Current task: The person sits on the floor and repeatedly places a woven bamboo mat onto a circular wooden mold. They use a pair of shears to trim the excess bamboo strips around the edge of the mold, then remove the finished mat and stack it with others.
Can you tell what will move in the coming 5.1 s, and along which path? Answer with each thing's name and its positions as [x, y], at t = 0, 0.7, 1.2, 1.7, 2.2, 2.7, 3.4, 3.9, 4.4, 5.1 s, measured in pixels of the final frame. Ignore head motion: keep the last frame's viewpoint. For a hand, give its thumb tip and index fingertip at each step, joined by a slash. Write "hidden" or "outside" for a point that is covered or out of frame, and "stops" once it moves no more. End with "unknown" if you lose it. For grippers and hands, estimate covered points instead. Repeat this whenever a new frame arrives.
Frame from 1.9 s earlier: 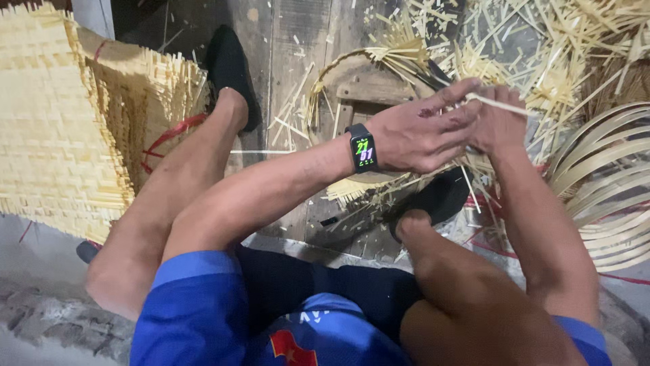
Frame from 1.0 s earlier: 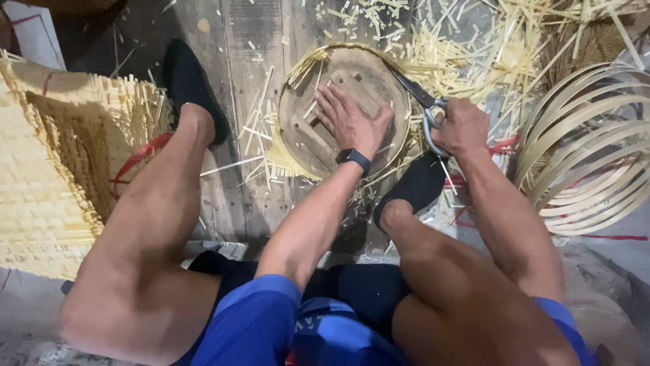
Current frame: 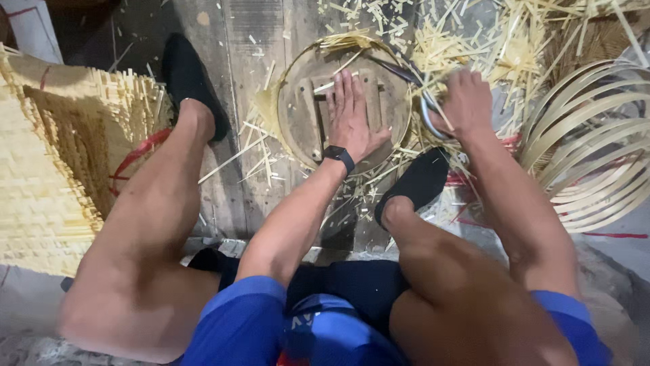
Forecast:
large metal shears: [418, 83] [439, 80] [443, 80] [432, 80] [438, 84] [437, 91] [419, 68] [414, 66] [460, 66] [490, 70]
left hand: [387, 131]/[352, 75] [367, 150]/[368, 86] [354, 141]/[356, 97] [378, 127]/[348, 91] [369, 154]/[360, 102] [351, 147]/[363, 112] [348, 151]/[367, 121] [341, 151]/[362, 131] [353, 88]/[357, 73] [388, 47]/[386, 38]
right hand: [433, 98]/[452, 88] [445, 96]/[458, 91] [448, 99]/[465, 97] [437, 99]/[452, 91] [448, 99]/[457, 85] [433, 105]/[463, 99] [428, 89]/[462, 78] [429, 86]/[451, 72] [463, 79]/[474, 77] [412, 107]/[413, 112]

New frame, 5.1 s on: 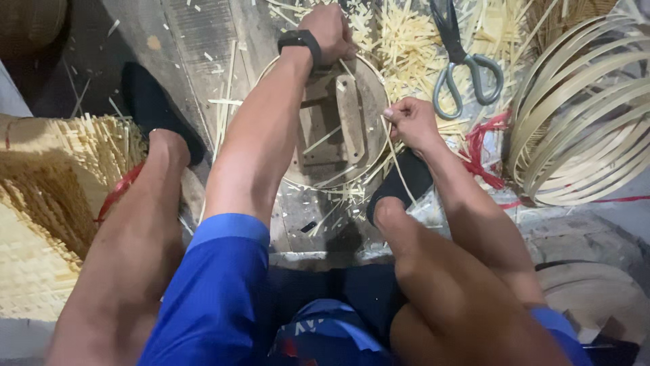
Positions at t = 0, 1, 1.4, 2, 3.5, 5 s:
round wooden mold: [325, 122] [328, 121] [332, 92] [325, 92] [380, 112] [313, 73]
round rimmed woven bamboo tray: [325, 122] [327, 122] [330, 94] [324, 95] hidden hidden
square woven bamboo mat: [22, 259] [22, 259] [22, 259] [22, 259] [22, 259] outside
left hand: [351, 52]/[348, 42] [268, 136]/[265, 144] [289, 143]/[289, 149] [312, 156]/[309, 156] [285, 57]/[276, 14] outside
right hand: [386, 109]/[388, 114] [387, 146]/[391, 137] [402, 116]/[408, 102] [389, 117]/[402, 105] [423, 100]/[395, 80] [365, 142]/[362, 146]

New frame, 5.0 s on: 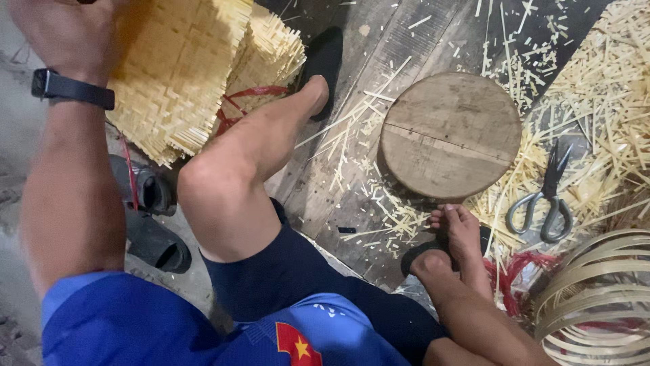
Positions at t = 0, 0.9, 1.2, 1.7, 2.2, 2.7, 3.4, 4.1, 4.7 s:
square woven bamboo mat: [173, 66] [149, 74] [190, 73] [475, 128] [460, 143] [460, 141] [464, 146] [427, 119] [453, 162]
bamboo hoop: hidden hidden hidden hidden hidden hidden hidden [634, 337] [620, 249]
left hand: [108, 5]/[109, 12] [229, 87]/[215, 71] [159, 41]/[157, 50] [400, 179]/[408, 171] [395, 126]/[383, 115] [392, 132]/[384, 127] [392, 132]/[387, 121] [370, 121]/[353, 97] [520, 101]/[525, 105]
right hand: [449, 206]/[441, 207] [450, 205]/[445, 211] [452, 205]/[446, 209] [521, 205]/[524, 195] [497, 192]/[505, 191] [439, 180]/[459, 153] [441, 181]/[459, 154] [578, 332]/[580, 335] [607, 359]/[599, 361]

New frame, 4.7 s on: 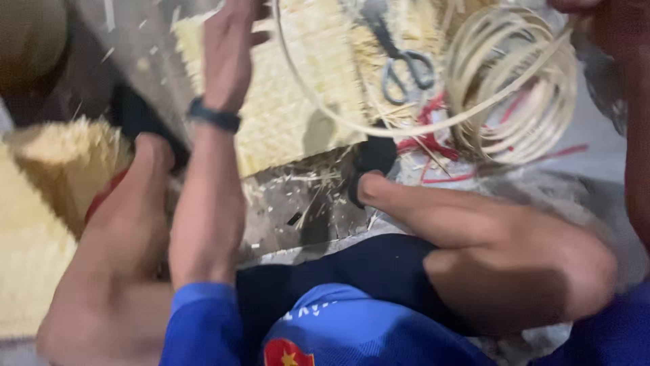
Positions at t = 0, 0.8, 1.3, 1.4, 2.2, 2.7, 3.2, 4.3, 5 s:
bamboo hoop: [416, 41] [290, 58] [285, 62] [298, 76] [298, 66] [295, 71] [278, 82] [286, 100] [292, 94]
left hand: [243, 8]/[258, 7] [178, 87]/[207, 93] [180, 93]/[206, 123] [183, 90]/[204, 123] [192, 97]/[218, 131] [198, 104]/[227, 132] [198, 117]/[193, 100] [230, 123]/[223, 117] [237, 122]/[231, 115]
right hand: [483, 122]/[481, 128] outside outside/[391, 8] outside/[378, 15] outside/[415, 4] [411, 12]/[400, 32] [352, 43]/[351, 29] [342, 73]/[348, 68] [349, 77]/[353, 72]

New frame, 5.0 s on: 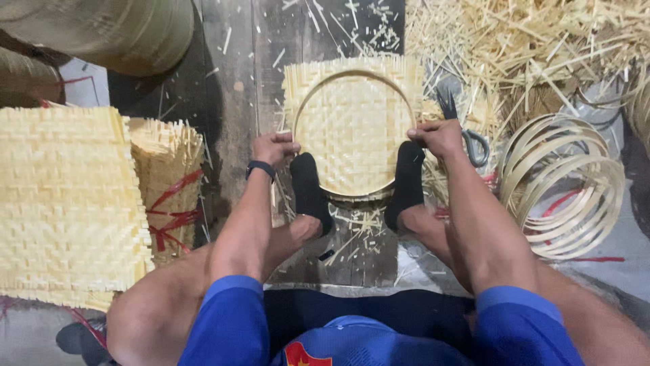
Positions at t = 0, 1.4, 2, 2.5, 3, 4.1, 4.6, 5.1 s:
square woven bamboo mat: [353, 127] [359, 113] [357, 130] [355, 125] [352, 123] [357, 130] [355, 139] [362, 125]
bamboo hoop: [354, 133] [362, 121] [358, 134] [355, 130] [355, 127] [359, 130] [355, 139] [362, 125]
left hand: [297, 145]/[294, 137] [352, 65]/[349, 65] [351, 76]/[343, 83] [347, 75]/[337, 83] [299, 95]/[294, 99] [279, 118]/[273, 118] [286, 131]/[300, 136] [294, 117]/[304, 119]
right hand: [411, 132]/[415, 128] [336, 175]/[332, 150] [386, 74]/[389, 96] [396, 83]/[396, 101] [323, 71]/[344, 92] [383, 146]/[378, 132] [413, 127]/[409, 133] [432, 108]/[413, 115]

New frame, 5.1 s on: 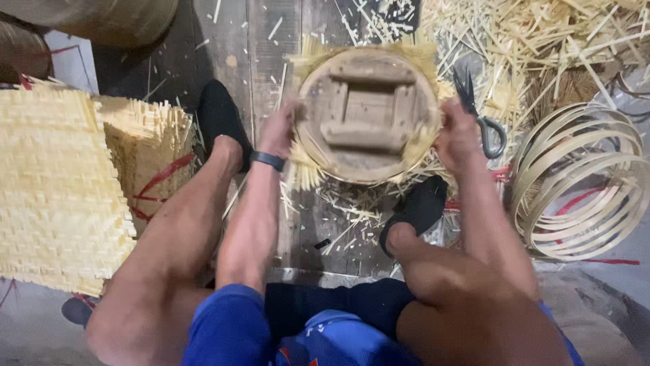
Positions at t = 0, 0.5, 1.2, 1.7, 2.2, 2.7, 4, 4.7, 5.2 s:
large metal shears: [472, 114] [471, 112] [443, 93] [465, 122] [442, 124] [434, 114] [435, 115] [424, 108] [424, 110]
round wooden mold: [367, 114] [362, 125] [358, 121] [363, 122] [362, 122] [364, 125] [357, 131] [354, 131] [351, 130]
square woven bamboo mat: [367, 114] [362, 124] [359, 121] [363, 122] [364, 122] [366, 124] [360, 130] [356, 131] [352, 130]
bamboo hoop: [367, 114] [362, 124] [359, 121] [363, 122] [364, 122] [366, 124] [360, 130] [356, 131] [352, 130]
left hand: [292, 98]/[303, 98] [317, 132]/[307, 139] [390, 138]/[327, 104] [398, 139]/[332, 104] [401, 144]/[336, 103] [389, 168]/[351, 104] [386, 169]/[377, 110] [358, 184]/[384, 135] [387, 154]/[361, 117]
right hand: [453, 96]/[429, 102] [463, 144]/[484, 126] [422, 111]/[429, 117] [443, 136]/[465, 138] [442, 138]/[456, 134] [440, 128]/[455, 121] [443, 126]/[458, 120] [433, 124]/[446, 119] [434, 130]/[453, 125]

